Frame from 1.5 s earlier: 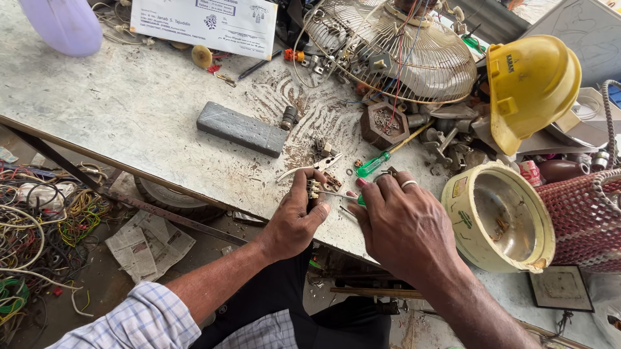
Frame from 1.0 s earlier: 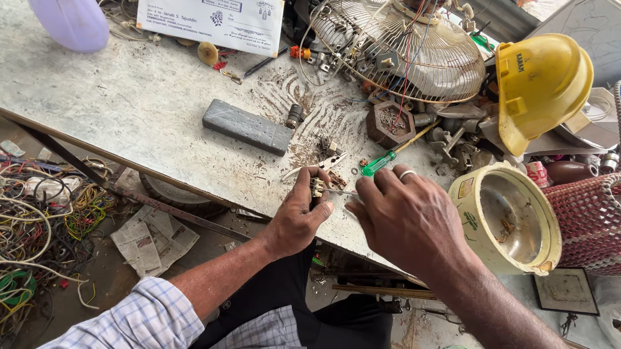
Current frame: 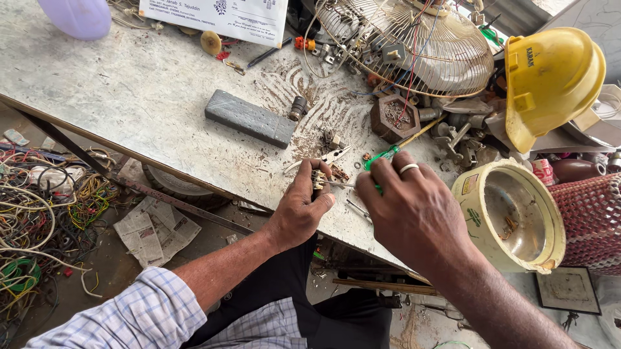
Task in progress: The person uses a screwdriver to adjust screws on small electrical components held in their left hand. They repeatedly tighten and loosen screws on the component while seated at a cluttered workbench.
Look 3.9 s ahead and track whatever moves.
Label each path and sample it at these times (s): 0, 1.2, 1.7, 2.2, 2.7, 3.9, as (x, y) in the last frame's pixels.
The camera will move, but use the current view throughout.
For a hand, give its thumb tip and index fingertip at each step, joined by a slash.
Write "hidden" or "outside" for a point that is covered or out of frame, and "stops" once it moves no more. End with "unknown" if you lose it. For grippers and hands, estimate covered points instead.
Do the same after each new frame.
green-handled screwdriver with steel shaft: (355, 187) (400, 212) (403, 223) (401, 226) (389, 225) (378, 209)
small cream switch component with brass terminals: (318, 180) (330, 177) (343, 189) (345, 214) (344, 219) (340, 219)
left hand: (329, 197)/(330, 174) (339, 190)/(346, 163) (350, 203)/(353, 183) (351, 230)/(354, 203) (342, 231)/(349, 210) (338, 229)/(350, 212)
right hand: (371, 197)/(369, 181) (398, 217)/(404, 207) (406, 233)/(407, 216) (402, 232)/(438, 214) (389, 230)/(421, 216) (371, 212)/(397, 192)

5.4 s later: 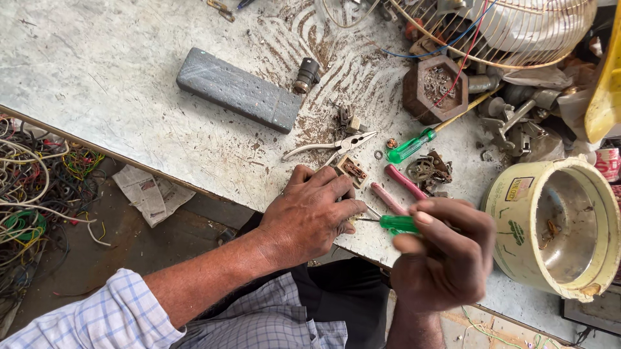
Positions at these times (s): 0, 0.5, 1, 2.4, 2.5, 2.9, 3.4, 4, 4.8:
green-handled screwdriver with steel shaft: (390, 222) (380, 223) (383, 219) (384, 218) (385, 216) (388, 220) (390, 220) (390, 220) (438, 246)
left hand: (346, 227)/(361, 207) (350, 229)/(362, 208) (347, 229)/(360, 209) (350, 231)/(360, 207) (349, 231)/(359, 206) (350, 231)/(359, 207) (350, 234)/(358, 208) (350, 234)/(360, 209) (359, 240)/(368, 211)
right hand: (399, 229)/(423, 221) (405, 224)/(403, 218) (395, 224)/(413, 212) (422, 225)/(410, 213) (400, 230)/(411, 207) (412, 220)/(414, 213) (399, 225)/(424, 208) (413, 230)/(423, 209) (456, 265)/(497, 272)

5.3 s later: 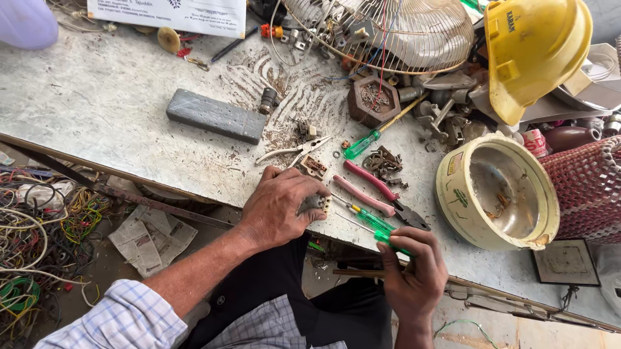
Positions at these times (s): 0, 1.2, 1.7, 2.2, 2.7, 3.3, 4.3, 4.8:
green-handled screwdriver with steel shaft: (380, 237) (352, 227) (353, 228) (367, 212) (355, 223) (348, 214) (345, 204) (334, 204)
right hand: (382, 242)/(394, 241) (353, 238)/(358, 224) (351, 234)/(352, 218) (372, 220)/(349, 209) (367, 239)/(352, 219) (364, 225)/(350, 213) (363, 209)/(347, 205) (361, 226)/(341, 203)

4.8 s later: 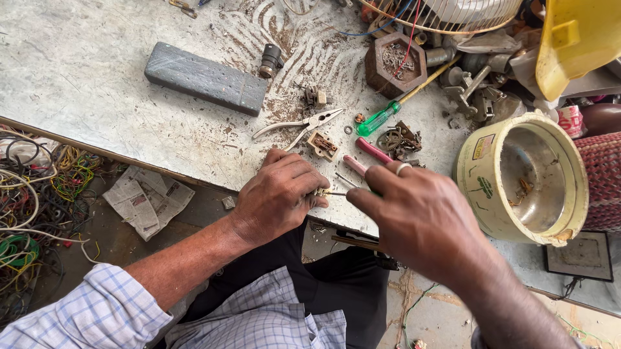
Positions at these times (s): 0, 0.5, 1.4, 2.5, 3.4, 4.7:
green-handled screwdriver with steel shaft: (345, 195) (362, 215) (369, 217) (357, 196) (346, 223) (357, 217)
left hand: (326, 206)/(326, 188) (327, 206)/(324, 188) (325, 206)/(328, 185) (323, 197)/(321, 179) (323, 193)/(317, 179) (315, 193)/(327, 177)
right hand: (376, 222)/(354, 194) (361, 237)/(356, 214) (382, 237)/(358, 212) (370, 209)/(357, 200) (349, 239)/(342, 211) (368, 238)/(359, 216)

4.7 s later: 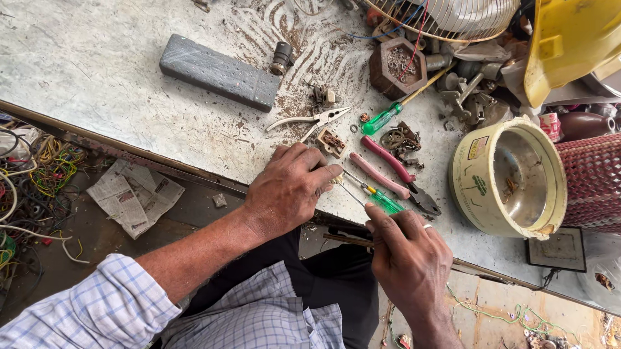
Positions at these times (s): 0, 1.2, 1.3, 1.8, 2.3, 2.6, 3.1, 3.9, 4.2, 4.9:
green-handled screwdriver with steel shaft: (366, 207) (374, 216) (374, 216) (372, 214) (372, 212) (371, 208) (368, 200) (378, 194) (368, 187) (361, 179)
left hand: (324, 185)/(336, 170) (332, 197)/(340, 167) (333, 200)/(339, 169) (327, 199)/(339, 174) (330, 198)/(339, 171) (324, 195)/(337, 171) (330, 198)/(336, 171) (335, 192)/(334, 162) (336, 194)/(335, 162) (332, 204)/(332, 181)
right hand: (375, 228)/(369, 207) (369, 218)/(369, 206) (368, 217)/(372, 209) (366, 218)/(366, 206) (367, 217)/(367, 201) (369, 212)/(370, 202) (370, 212)/(368, 195) (385, 209)/(393, 196) (367, 201)/(370, 183) (362, 182)/(376, 151)

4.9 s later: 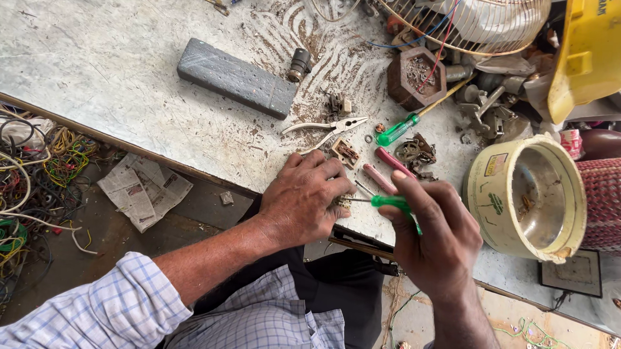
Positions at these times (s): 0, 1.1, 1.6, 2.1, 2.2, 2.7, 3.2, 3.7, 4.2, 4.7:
green-handled screwdriver with steel shaft: (380, 201) (378, 187) (375, 187) (388, 194) (389, 192) (380, 190) (381, 191) (382, 184) (377, 184) (374, 185)
right hand: (381, 203)/(399, 175) (376, 192)/(403, 168) (390, 189)/(390, 177) (411, 200)/(429, 186) (414, 198)/(431, 184) (392, 189)/(412, 183) (407, 197)/(415, 184) (411, 187)/(417, 176) (410, 193)/(407, 179) (392, 200)/(408, 189)

